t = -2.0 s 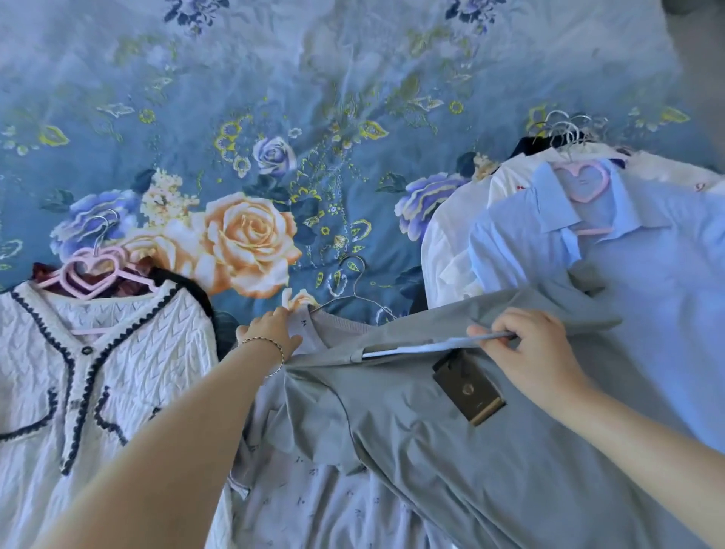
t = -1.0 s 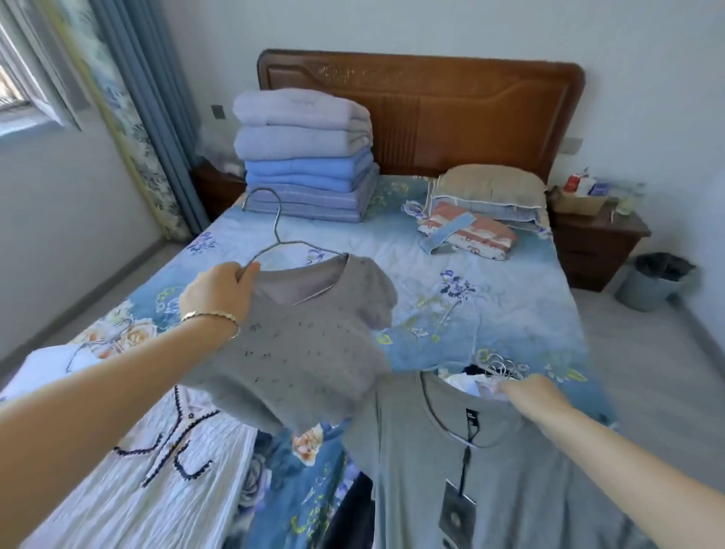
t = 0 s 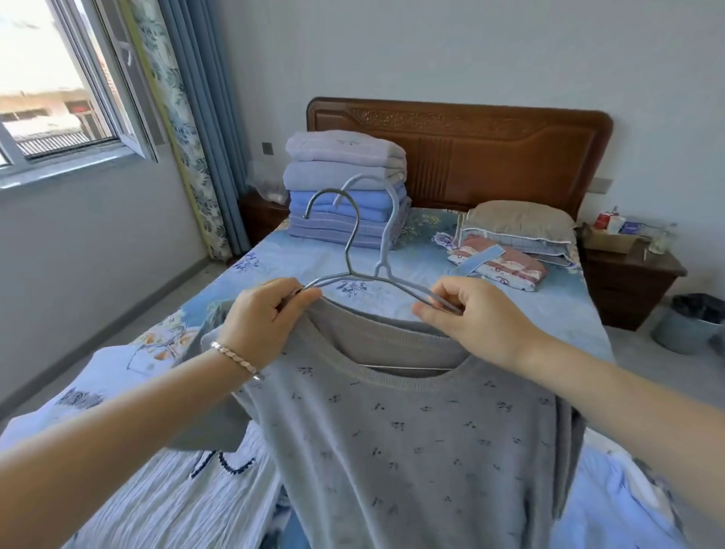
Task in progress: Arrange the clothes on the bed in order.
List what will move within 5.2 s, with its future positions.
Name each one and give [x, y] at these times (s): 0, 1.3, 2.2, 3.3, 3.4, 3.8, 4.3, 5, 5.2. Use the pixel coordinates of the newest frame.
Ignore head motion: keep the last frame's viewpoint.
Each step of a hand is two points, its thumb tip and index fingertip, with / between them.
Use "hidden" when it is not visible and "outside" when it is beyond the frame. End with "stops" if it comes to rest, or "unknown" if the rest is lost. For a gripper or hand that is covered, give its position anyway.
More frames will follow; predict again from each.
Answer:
gray-green T-shirt on hanger: [566, 441] [471, 441] outside [448, 487] stops
gray patterned knit top on hanger: [408, 447] [347, 445] outside [425, 500] stops
light blue shirt on pink hanger: [606, 509] [606, 509] [606, 509] [606, 509] [606, 509] [550, 519] [553, 484] [239, 548] outside
left hand: [317, 288]/[297, 313] [249, 367]/[186, 385] [118, 448]/[38, 468] [390, 412]/[394, 412] [412, 414]/[417, 415] [418, 420]/[429, 418] [425, 403]/[436, 403] [216, 472]/[232, 465] [93, 467]/[29, 505]
right hand: [410, 302]/[440, 319] [405, 331]/[460, 352] [273, 489]/[334, 521] [447, 420]/[447, 411] [482, 411]/[491, 405] [486, 412]/[500, 421] [523, 382]/[531, 388] [251, 386]/[267, 424] [121, 423]/[156, 446]

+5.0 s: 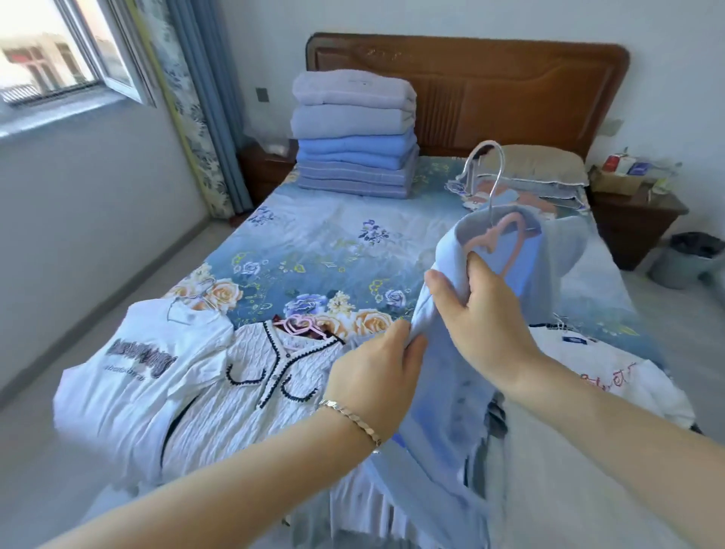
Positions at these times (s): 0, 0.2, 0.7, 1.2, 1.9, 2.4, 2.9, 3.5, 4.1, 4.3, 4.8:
light blue shirt on pink hanger: [459, 391] [381, 419] [302, 463] [312, 438] [324, 469] [319, 456] [313, 452] [156, 534] [267, 431] [290, 413] [301, 427]
white black-trimmed cardigan on pink hanger: [266, 402] [266, 402] [266, 402] [266, 402] [260, 395] [256, 374] [212, 381] outside [38, 390] [113, 365] [152, 360]
left hand: [431, 332]/[411, 340] [321, 333]/[285, 360] [233, 345]/[191, 363] [235, 309]/[219, 333] [263, 332]/[262, 322] [264, 324]/[263, 326] [212, 318]/[187, 328] outside outside [73, 306]/[56, 333] [129, 304]/[111, 323]
right hand: [428, 269]/[461, 294] [341, 295]/[379, 311] [323, 319]/[326, 264] [306, 294]/[309, 297] [312, 324]/[313, 328] [317, 326]/[318, 330] [317, 333]/[305, 337] [41, 399]/[79, 412] [245, 295]/[246, 297] [267, 297]/[280, 303] [279, 316]/[276, 323]

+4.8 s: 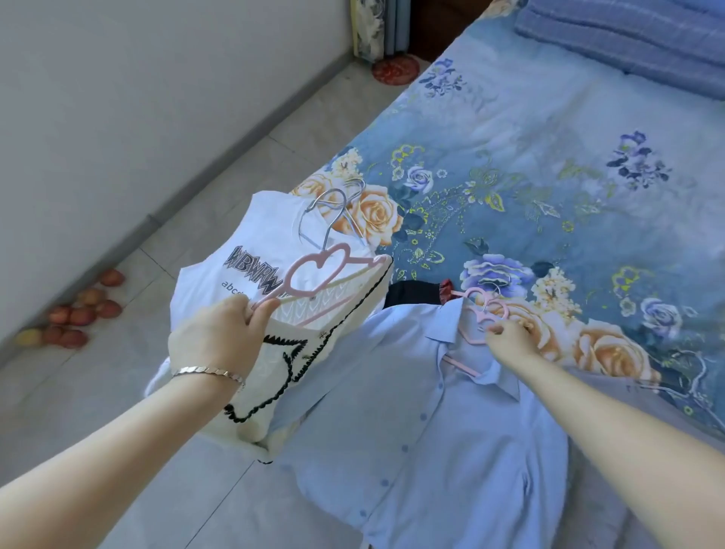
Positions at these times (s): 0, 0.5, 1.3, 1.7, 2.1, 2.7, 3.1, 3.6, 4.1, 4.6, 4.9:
light blue shirt on pink hanger: [436, 430] [466, 329] [466, 329] [466, 329] [466, 329] [466, 329] [466, 329] hidden hidden hidden hidden
white black-trimmed cardigan on pink hanger: [289, 357] [147, 411] hidden outside [439, 469] [442, 415] stops
left hand: [269, 289]/[240, 329] [3, 306]/outside unknown
right hand: [490, 333]/[482, 342] [276, 312]/[291, 235] unknown

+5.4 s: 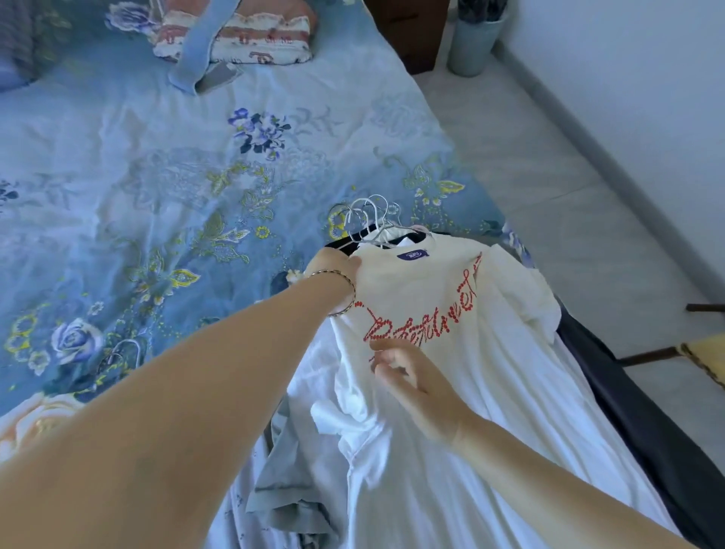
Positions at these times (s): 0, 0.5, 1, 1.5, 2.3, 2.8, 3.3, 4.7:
white T-shirt with red lettering on hanger: [447, 379] [413, 371] [410, 362] [435, 373] [432, 479] hidden hidden outside
left hand: [354, 256]/[352, 279] [340, 266]/[329, 276] [338, 261]/[337, 272] [349, 270]/[345, 258] [86, 459]/[118, 465] unknown
right hand: [368, 365]/[360, 369] [387, 239]/[401, 225] [415, 237]/[424, 234] [469, 228]/[472, 234] unknown

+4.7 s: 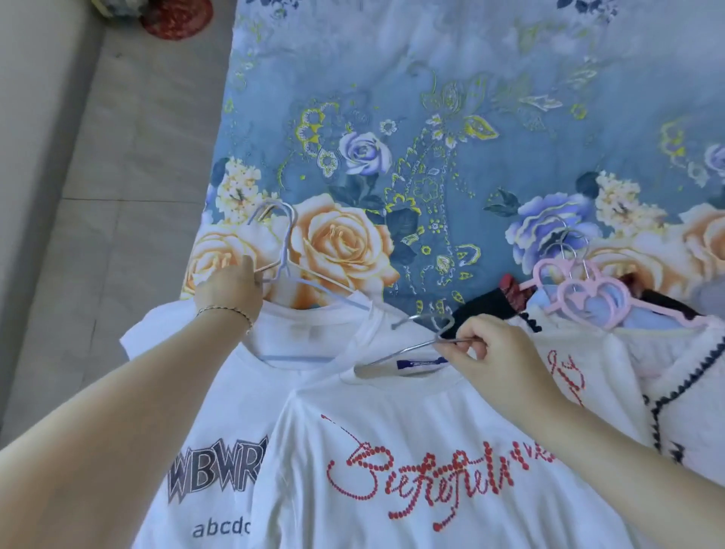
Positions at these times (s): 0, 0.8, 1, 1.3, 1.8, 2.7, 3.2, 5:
white T-shirt with black lettering on hanger: [227, 441] outside hidden hidden hidden hidden hidden hidden
left hand: [254, 272]/[242, 267] outside unknown

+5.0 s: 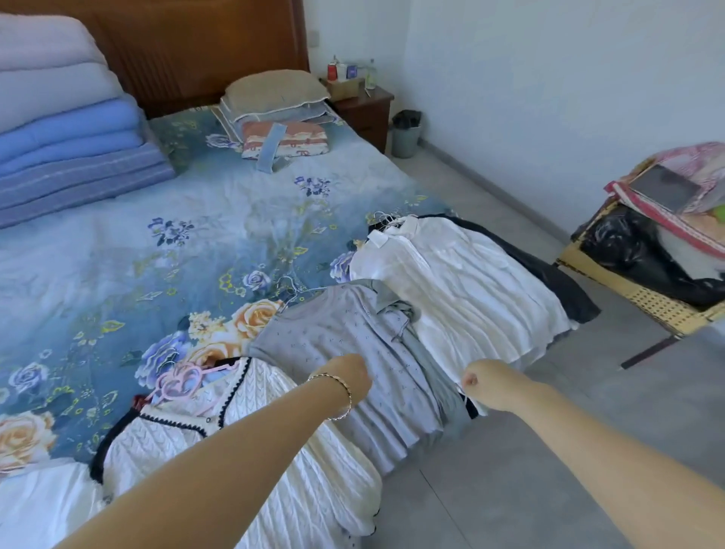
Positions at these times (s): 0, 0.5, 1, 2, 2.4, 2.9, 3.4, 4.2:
white collared shirt on hanger: [459, 294] [459, 294] [459, 294] [427, 297] [430, 294] [456, 274] [525, 263] [420, 440]
left hand: [357, 370]/[355, 371] [408, 269]/[404, 278] [389, 246]/[386, 253] [396, 266]/[399, 271] [391, 267]/[398, 265] [404, 246]/[382, 230] [463, 196]/[463, 218] [358, 404]/[376, 416]

